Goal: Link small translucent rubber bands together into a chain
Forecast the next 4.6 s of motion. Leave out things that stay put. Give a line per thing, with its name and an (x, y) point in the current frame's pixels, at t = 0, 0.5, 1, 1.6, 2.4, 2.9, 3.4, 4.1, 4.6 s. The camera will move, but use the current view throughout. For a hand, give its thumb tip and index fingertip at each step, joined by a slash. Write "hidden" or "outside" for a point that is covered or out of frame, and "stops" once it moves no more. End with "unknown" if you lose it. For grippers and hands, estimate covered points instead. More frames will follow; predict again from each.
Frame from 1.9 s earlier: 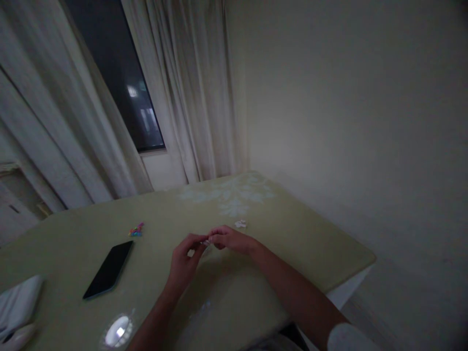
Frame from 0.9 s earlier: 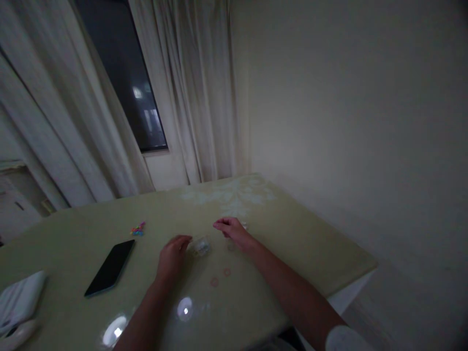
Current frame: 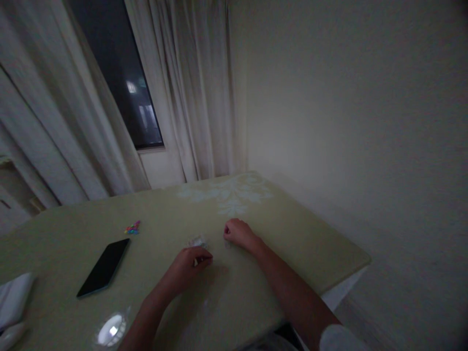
translucent rubber band chain: (226, 239) (228, 237) (224, 242) (207, 238) (206, 237) (207, 242) (200, 239) (208, 240) (208, 240)
small orange rubber band: (211, 270) (209, 257) (208, 246) (205, 238) hidden hidden hidden hidden hidden
left hand: (209, 259)/(213, 262) (210, 266)/(213, 269) (208, 247)/(211, 250) (202, 241)/(207, 240) (204, 241)/(207, 239) (205, 245)/(209, 241) (200, 239)/(199, 240) (205, 243)/(207, 243) (205, 244)/(207, 241)
right hand: (227, 235)/(225, 237) (231, 236)/(229, 236) (226, 240)/(225, 238) (209, 238)/(208, 239) (222, 243)/(221, 242) (207, 244)/(207, 245) (211, 255)/(210, 251) (207, 239)/(209, 242) (204, 243)/(207, 245)

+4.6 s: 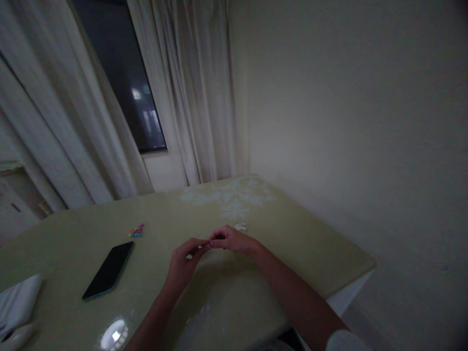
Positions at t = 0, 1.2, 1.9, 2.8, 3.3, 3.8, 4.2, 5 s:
translucent rubber band chain: (210, 243) (206, 242) (210, 243) (204, 241) (203, 239) (204, 239) (210, 232) (222, 224)
small orange rubber band: hidden (225, 272) (211, 242) hidden hidden hidden hidden hidden
left hand: (207, 247)/(209, 244) (205, 243)/(204, 243) (207, 247)/(210, 246) (203, 241)/(203, 241) (203, 241)/(204, 239) (205, 241)/(207, 238) (198, 255)/(190, 235) (207, 258)/(204, 238)
right hand: (207, 246)/(209, 248) (228, 274)/(226, 272) (208, 247)/(210, 246) (204, 244)/(205, 241) (200, 245)/(202, 239) (204, 242)/(206, 240) (210, 233)/(213, 233) (223, 223)/(223, 223)

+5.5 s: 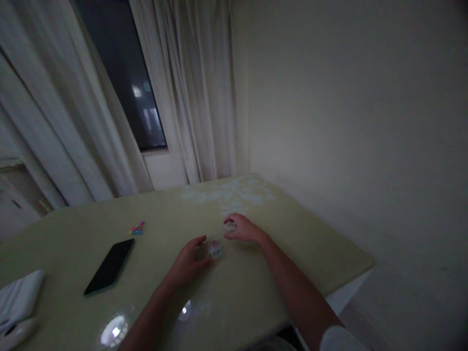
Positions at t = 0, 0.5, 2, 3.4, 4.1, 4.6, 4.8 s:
clear plastic lid: (230, 227) (217, 245) (220, 244) (219, 244) (217, 243) stops
right hand: (226, 238)/(223, 225) (212, 259)/(205, 248) (216, 259)/(208, 247) (214, 259)/(207, 247) (216, 260)/(210, 242) stops

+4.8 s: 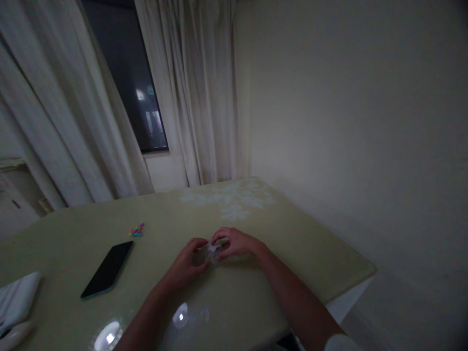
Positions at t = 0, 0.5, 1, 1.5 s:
small clear plastic container: (213, 254) (213, 254) (215, 250) (233, 226)
clear plastic lid: (215, 249) (215, 248) (216, 244) (234, 222)
right hand: (217, 263)/(212, 247) (216, 263)/(213, 247) (217, 260)/(213, 243) (233, 232)/(232, 223)

